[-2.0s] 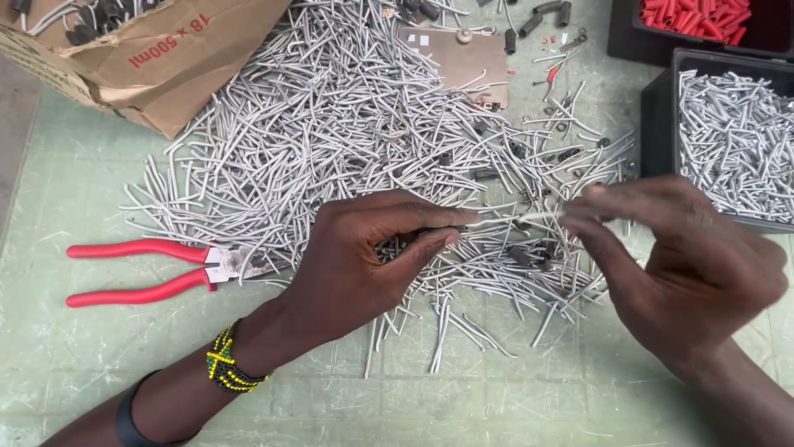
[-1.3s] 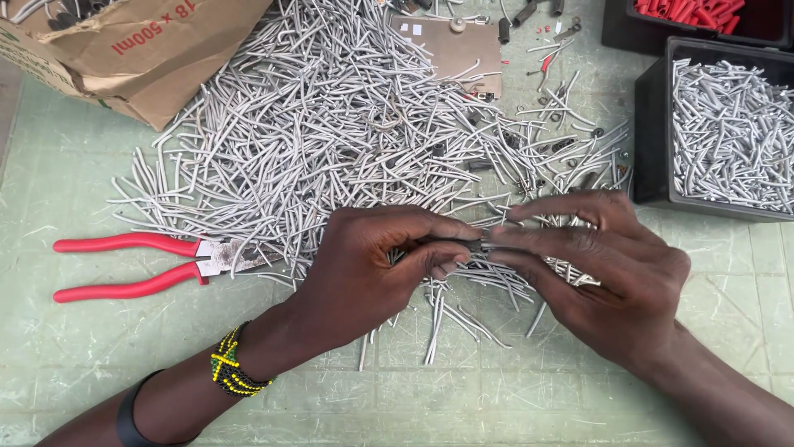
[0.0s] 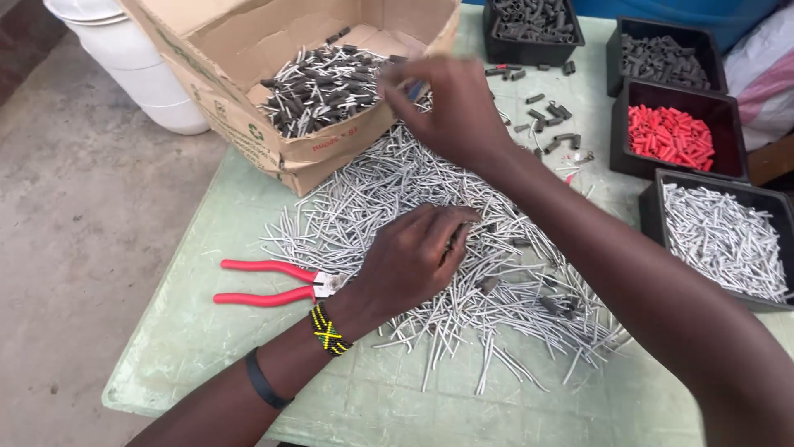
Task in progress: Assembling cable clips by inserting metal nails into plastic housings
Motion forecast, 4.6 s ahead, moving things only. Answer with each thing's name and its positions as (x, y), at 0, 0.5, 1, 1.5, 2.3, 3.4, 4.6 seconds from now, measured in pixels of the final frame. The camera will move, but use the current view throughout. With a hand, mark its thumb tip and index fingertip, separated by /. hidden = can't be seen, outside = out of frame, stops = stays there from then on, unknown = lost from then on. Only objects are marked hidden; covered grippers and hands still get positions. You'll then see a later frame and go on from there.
black plastic housing: hidden hidden hidden (561, 176) (514, 252) (520, 261) (530, 282)
small bunch of grey metal pins: hidden hidden (534, 286) (551, 284) (555, 256) (549, 275) (544, 303)
left hand: (461, 230)/(476, 216) (509, 156)/(535, 155) (506, 92)/(517, 91) (549, 186)/(547, 177) (501, 258)/(512, 243) (503, 267)/(519, 251) (522, 285)/(530, 278)
right hand: (380, 90)/(376, 88) (543, 333)/(526, 278) (561, 312)/(548, 299) (561, 294)/(568, 281) (583, 262)/(596, 262) (579, 279)/(571, 277) (560, 312)/(551, 320)

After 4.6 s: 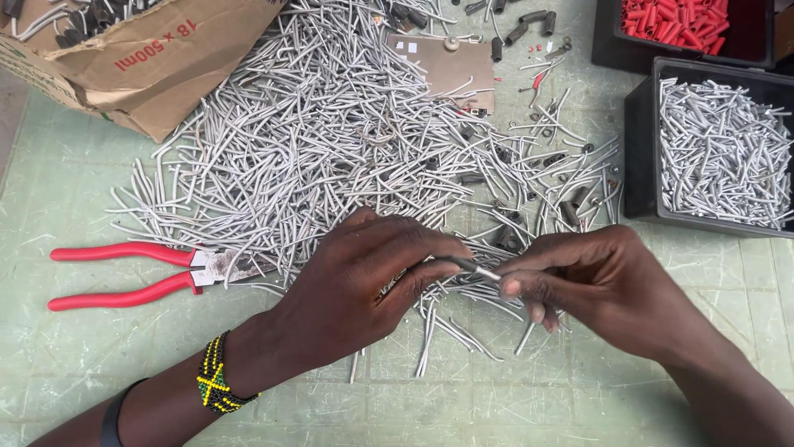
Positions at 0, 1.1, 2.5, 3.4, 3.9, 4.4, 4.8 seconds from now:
black plastic housing: hidden hidden hidden hidden hidden (447, 214) (428, 231)
small bunch of grey metal pins: hidden hidden hidden hidden hidden (494, 211) (471, 226)
left hand: (451, 269)/(463, 256) (441, 277)/(457, 272) outside/(467, 10) outside outside (459, 232)/(459, 190) (450, 241)/(453, 200)
right hand: (508, 287)/(498, 295) (487, 289)/(497, 268) (472, 322)/(441, 282) (487, 315)/(489, 316) (531, 271)/(531, 262) (535, 207)/(506, 170) (501, 250)/(469, 198)

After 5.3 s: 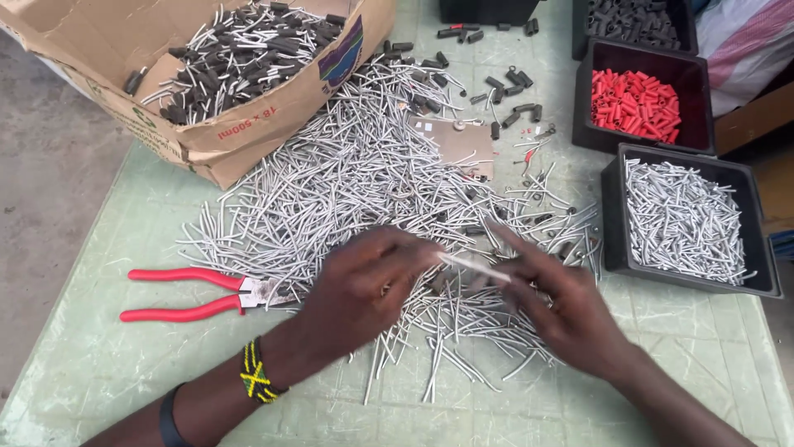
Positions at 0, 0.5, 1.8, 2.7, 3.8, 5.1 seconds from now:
black plastic housing: hidden hidden (458, 276) (468, 295) (486, 309) hidden
small bunch of grey metal pins: (474, 266) (466, 285) (481, 282) (481, 297) hidden hidden
left hand: (427, 260)/(441, 248) (448, 287)/(454, 278) (445, 272)/(454, 272) (459, 294)/(460, 287) (474, 311)/(483, 308) outside
right hand: (501, 289)/(492, 220) (473, 309)/(470, 279) (492, 298)/(497, 288) (490, 316)/(487, 301) (499, 322)/(490, 308) (504, 328)/(479, 316)

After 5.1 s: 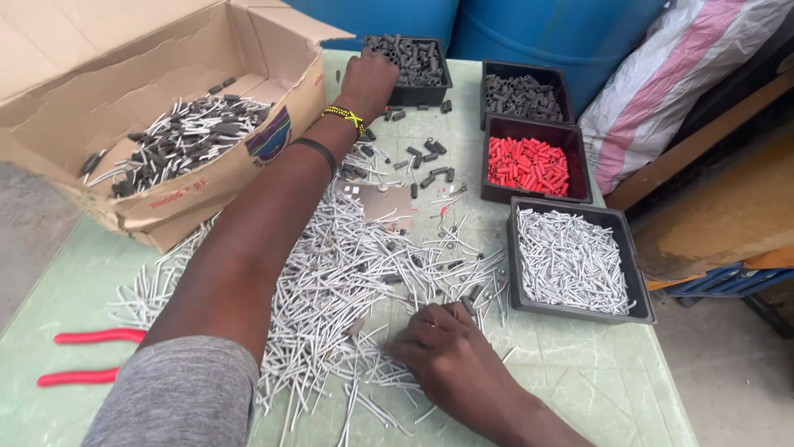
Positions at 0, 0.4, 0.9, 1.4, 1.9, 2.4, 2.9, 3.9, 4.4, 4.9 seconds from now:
black plastic housing: hidden hidden (349, 275) (331, 300) (358, 315) (351, 304) (355, 316) (361, 330) hidden hidden
small bunch of grey metal pins: hidden (377, 324) (397, 296) (375, 296) (374, 310) (400, 309) (377, 315) (374, 330) hidden hidden
left hand: (374, 84)/(383, 85) (368, 71)/(381, 57) (359, 282)/(358, 267) (342, 311)/(341, 289) (354, 326)/(365, 306) (342, 307)/(355, 297) (354, 320)/(361, 315) (358, 338)/(365, 325) (302, 260)/(326, 256) (202, 117)/(210, 95)
right hand: (406, 358)/(381, 348) (404, 328)/(397, 314) (416, 295)/(417, 290) (402, 298)/(397, 291) (391, 315)/(385, 304) (421, 316)/(395, 294) (412, 304)/(388, 306) (391, 333)/(377, 336) (392, 335)/(387, 328) (382, 367)/(379, 352)

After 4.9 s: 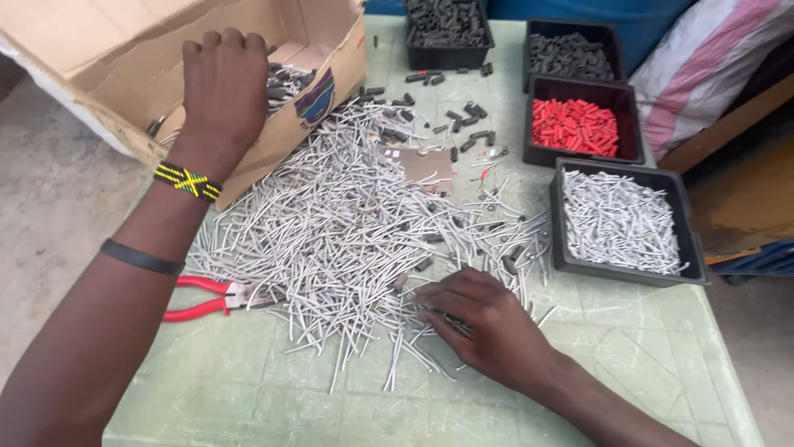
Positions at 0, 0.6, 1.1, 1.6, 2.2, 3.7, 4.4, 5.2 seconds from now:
black plastic housing: hidden hidden hidden hidden (381, 259) (390, 261) (389, 266) (393, 274)
small bunch of grey metal pins: hidden hidden hidden (429, 268) (421, 250) (410, 263) (419, 275) (417, 276)
left hand: (241, 80)/(249, 57) (430, 39)/(442, 37) (424, 40)/(439, 28) (459, 139)/(464, 134) (386, 264)/(390, 250) (372, 268)/(390, 253) (381, 271)/(392, 257) (384, 276)/(397, 265)
right hand: (417, 319)/(414, 305) (436, 305)/(430, 299) (434, 309)/(408, 291) (445, 269)/(441, 260) (444, 244)/(445, 240) (425, 273)/(422, 264) (440, 279)/(428, 267) (439, 278)/(425, 269)

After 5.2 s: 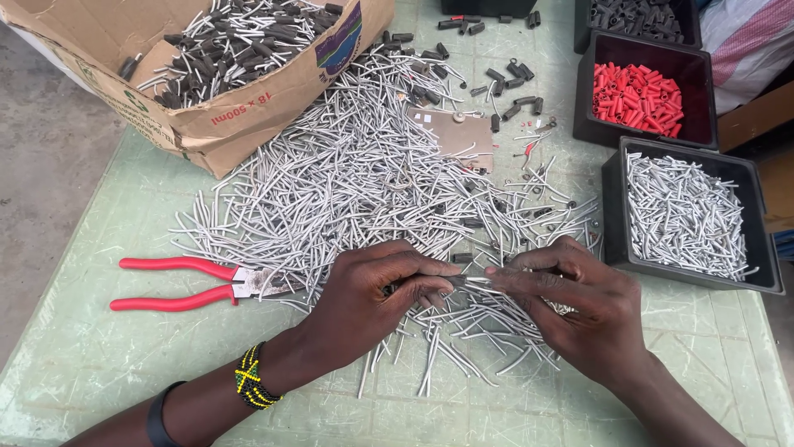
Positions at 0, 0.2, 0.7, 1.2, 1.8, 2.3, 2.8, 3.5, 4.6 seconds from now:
black plastic housing: (454, 281) (459, 286) (454, 278) (463, 295) (450, 269) (450, 271) (454, 276) (457, 277) (424, 245)
small bunch of grey metal pins: (479, 282) (480, 285) (478, 288) (487, 297) (487, 272) (484, 273) (479, 276) (476, 282) hidden
left hand: (443, 283)/(459, 270) (451, 292)/(462, 274) (447, 280)/(456, 269) (457, 302)/(462, 289) (442, 278)/(450, 263) (447, 281)/(450, 268) (448, 282)/(455, 275) (452, 283)/(459, 273) (395, 259)/(421, 228)
right hand: (506, 285)/(493, 276) (498, 292)/(493, 285) (491, 312)/(487, 281) (481, 307)/(484, 295) (516, 284)/(504, 262) (514, 277)/(502, 268) (510, 280)/(501, 271) (494, 297)/(479, 269) (443, 259)/(437, 240)

